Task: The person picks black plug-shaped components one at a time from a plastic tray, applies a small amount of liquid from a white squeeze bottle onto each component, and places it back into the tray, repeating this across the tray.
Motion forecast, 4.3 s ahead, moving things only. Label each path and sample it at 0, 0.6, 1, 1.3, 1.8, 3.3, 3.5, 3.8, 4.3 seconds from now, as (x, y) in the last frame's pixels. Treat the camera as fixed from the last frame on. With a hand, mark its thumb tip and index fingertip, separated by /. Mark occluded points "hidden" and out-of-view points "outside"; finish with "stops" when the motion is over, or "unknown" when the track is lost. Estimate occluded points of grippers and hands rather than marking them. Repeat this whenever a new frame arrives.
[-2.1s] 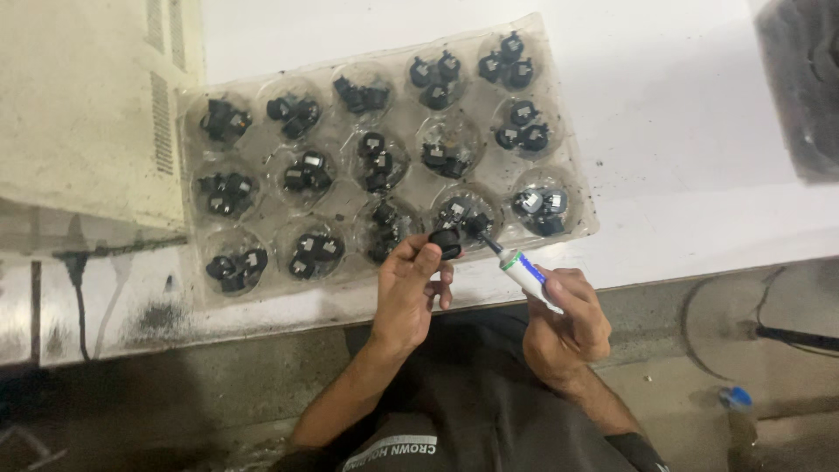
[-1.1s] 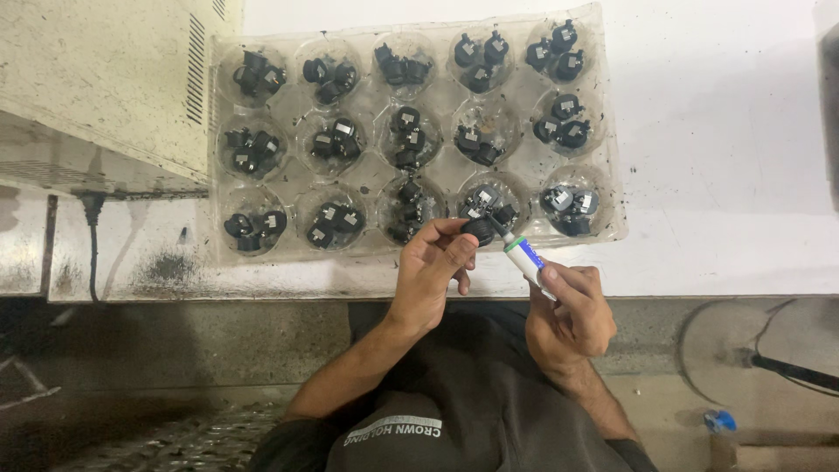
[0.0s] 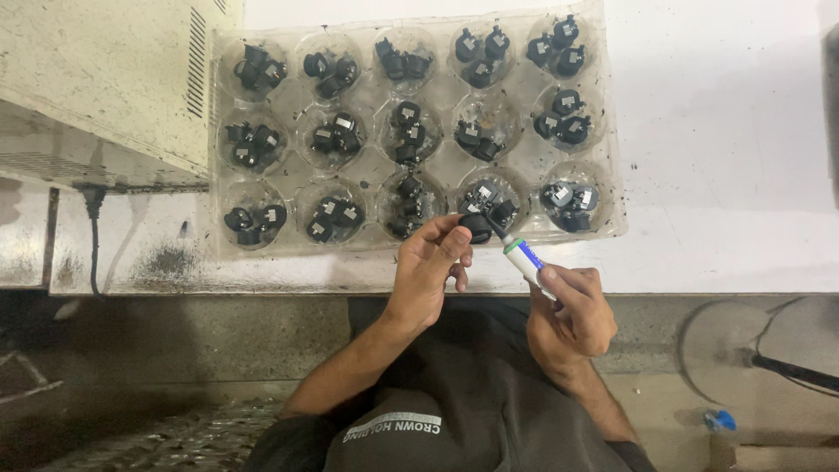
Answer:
white glue tube with blue label: (526, 262) (549, 253) (572, 256) (577, 253) (597, 245) (563, 246) (561, 248) (546, 249) (542, 254)
black plug-shaped component: (475, 228) (482, 154) (511, 117) stops
black plug-shaped component: (468, 132) (468, 132) hidden hidden hidden (537, 303) (538, 299) (529, 288) (515, 277)
left hand: (459, 236)/(467, 224) (483, 170)/(479, 151) (508, 123)/(506, 112) (503, 128)/(498, 120) (475, 139)/(465, 126) (530, 320)/(539, 291) (528, 310)/(537, 281) (516, 305)/(524, 275) (502, 292)/(510, 264)
right hand: (533, 275)/(547, 271) (555, 272)/(572, 261) (577, 274)/(596, 264) (580, 269)/(600, 258) (602, 269)/(616, 257) (568, 270)/(583, 261) (565, 273)/(580, 262) (547, 270)/(561, 263) (542, 276)/(559, 269)

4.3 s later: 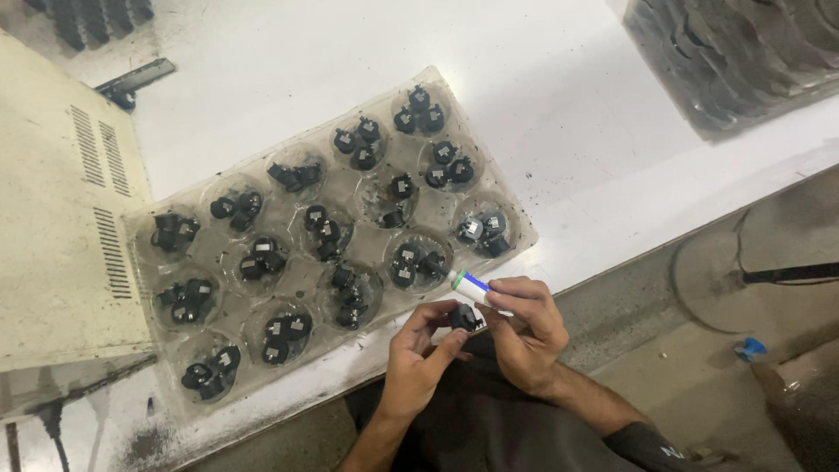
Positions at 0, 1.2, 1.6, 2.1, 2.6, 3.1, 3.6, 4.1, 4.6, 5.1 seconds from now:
white glue tube with blue label: (475, 288) (470, 296) (468, 297) (472, 298) (467, 295) (455, 298) (457, 302) (450, 299) (461, 289) (475, 267)
black plug-shaped component: (464, 317) (427, 299) (427, 297) (426, 293) (413, 269) (404, 271) stops
left hand: (461, 335)/(458, 305) (422, 315)/(418, 287) (420, 314)/(417, 286) (420, 311)/(417, 282) (411, 289)/(404, 258) (404, 293)/(394, 262) (404, 293)/(394, 262) (402, 291)/(393, 263) (396, 289)/(398, 271) (391, 284)/(398, 275)
right hand: (485, 307)/(492, 297) (483, 313)/(489, 303) (482, 314)/(489, 304) (485, 312)/(491, 304) (480, 308)/(486, 305) (469, 309)/(470, 304) (468, 312)/(472, 308) (462, 310)/(464, 304) (470, 302)/(477, 291) (489, 283)/(492, 268)

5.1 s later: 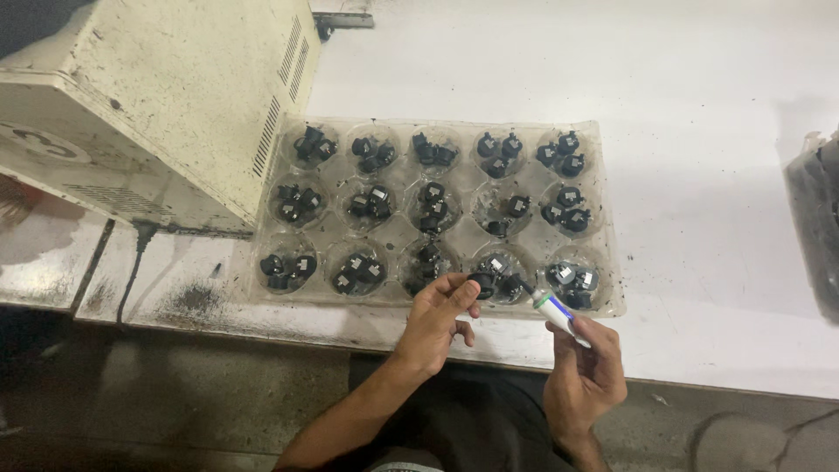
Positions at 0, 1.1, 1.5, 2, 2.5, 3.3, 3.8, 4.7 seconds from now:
white glue tube with blue label: (556, 312) (533, 321) (532, 320) (530, 320) (529, 321) (524, 324) (558, 326) (571, 321)
black plug-shaped component: (481, 285) (492, 286) (491, 286) (489, 286) (488, 287) (485, 285) (490, 205) (492, 199)
left hand: (471, 287)/(476, 284) (481, 295)/(485, 288) (482, 297)/(484, 287) (481, 298)/(482, 287) (480, 299)/(483, 289) (474, 290)/(478, 287) (492, 217)/(484, 200) (482, 215)/(479, 214)
right hand: (560, 333)/(572, 321) (534, 335)/(549, 334) (537, 336)/(548, 333) (535, 335)/(546, 334) (534, 336)/(545, 335) (531, 340)/(541, 335) (563, 341)/(577, 335) (578, 339)/(592, 329)

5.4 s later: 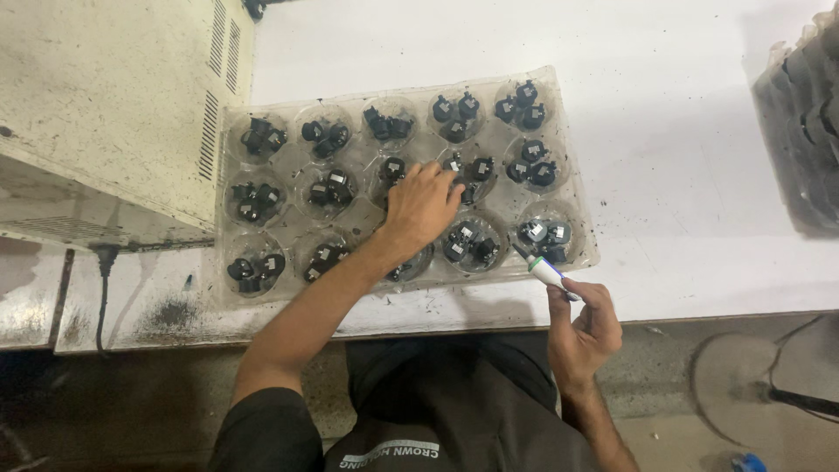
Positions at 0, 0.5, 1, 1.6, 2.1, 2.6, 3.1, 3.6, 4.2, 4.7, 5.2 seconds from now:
white glue tube with blue label: (548, 274) (566, 271) (549, 283) (525, 268) (505, 284) stops
black plug-shaped component: (467, 194) (466, 196) (530, 313) (509, 321) (454, 237) (452, 240) (452, 241) (450, 242) (456, 258) stops
left hand: (460, 191)/(451, 180) (469, 205)/(462, 189) (525, 319)/(519, 302) (512, 341)/(521, 305) (445, 257)/(448, 225) (444, 261)/(447, 227) (444, 262)/(448, 230) (442, 261)/(446, 233) (445, 263)/(448, 261) stops
right hand: (557, 291)/(567, 280) (575, 288)/(584, 278) (551, 302)/(568, 294) (533, 290)/(545, 275) (507, 299)/(517, 295) (503, 299)/(513, 294) (505, 302)/(512, 296) stops

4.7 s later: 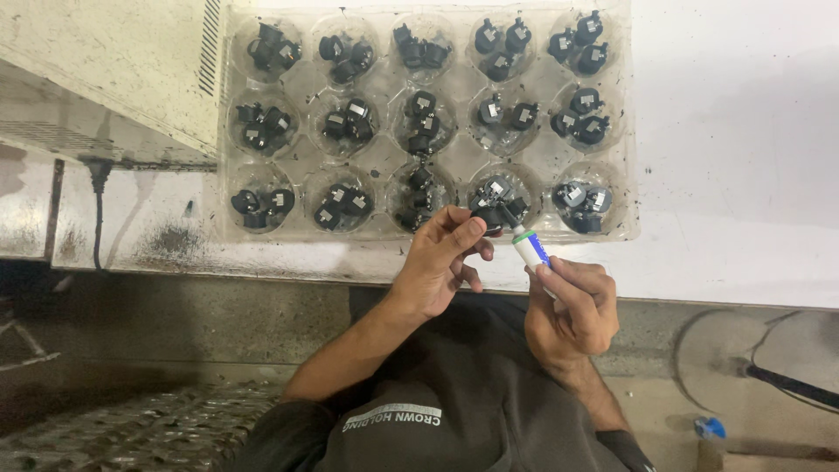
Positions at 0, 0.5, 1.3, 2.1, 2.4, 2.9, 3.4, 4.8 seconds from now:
white glue tube with blue label: (532, 252) (529, 253) (546, 252) (588, 251) (600, 249) (596, 251) (581, 255) (533, 261)
black plug-shaped component: (488, 220) (485, 220) (476, 170) (500, 145) stops
black plug-shaped component: (497, 187) (497, 187) (497, 187) (497, 187) (500, 191) (504, 198) (554, 284) (475, 207)
left hand: (474, 224)/(473, 218) (471, 223)/(470, 221) (478, 183)/(471, 158) (502, 175)/(495, 160) (501, 200)/(490, 179) (510, 208)/(507, 190) (562, 288)/(548, 271) (461, 226)/(467, 191)
right hand: (533, 268)/(543, 268) (529, 271)/(538, 271) (545, 270)/(555, 266) (587, 271)/(602, 267) (600, 271)/(612, 266) (598, 272)/(611, 270) (581, 277)/(593, 279) (537, 282)/(553, 280)

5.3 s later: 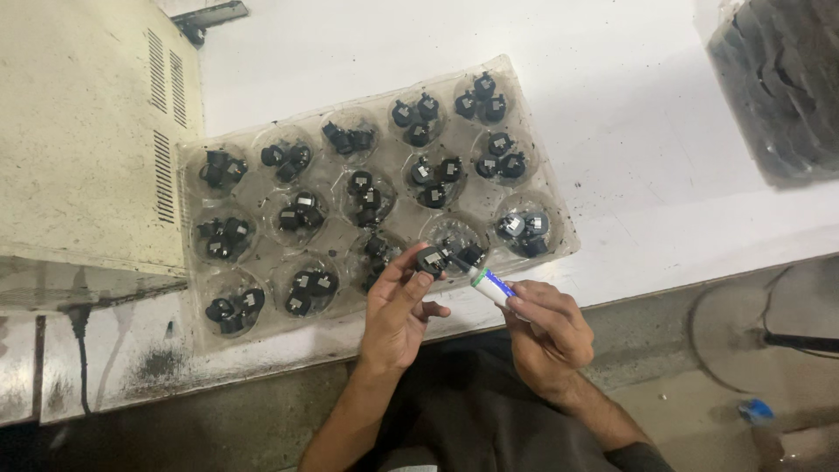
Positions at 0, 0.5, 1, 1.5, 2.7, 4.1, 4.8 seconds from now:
white glue tube with blue label: (494, 288) (497, 282) (496, 285) (483, 305) (479, 307) (483, 303) (520, 281)
black plug-shaped component: (431, 260) (430, 259) (426, 262) (426, 267) (429, 270) (440, 284) (439, 265)
left hand: (424, 279)/(424, 248) (421, 278)/(422, 247) (419, 281)/(419, 251) (420, 285)/(418, 255) (423, 289)/(421, 258) (427, 290)/(435, 289) (448, 280)/(433, 258)
right hand: (505, 305)/(515, 300) (509, 296)/(516, 292) (506, 296)/(514, 294) (495, 317)/(500, 313) (491, 320)/(492, 317) (495, 319)/(497, 316) (527, 296)/(536, 294)

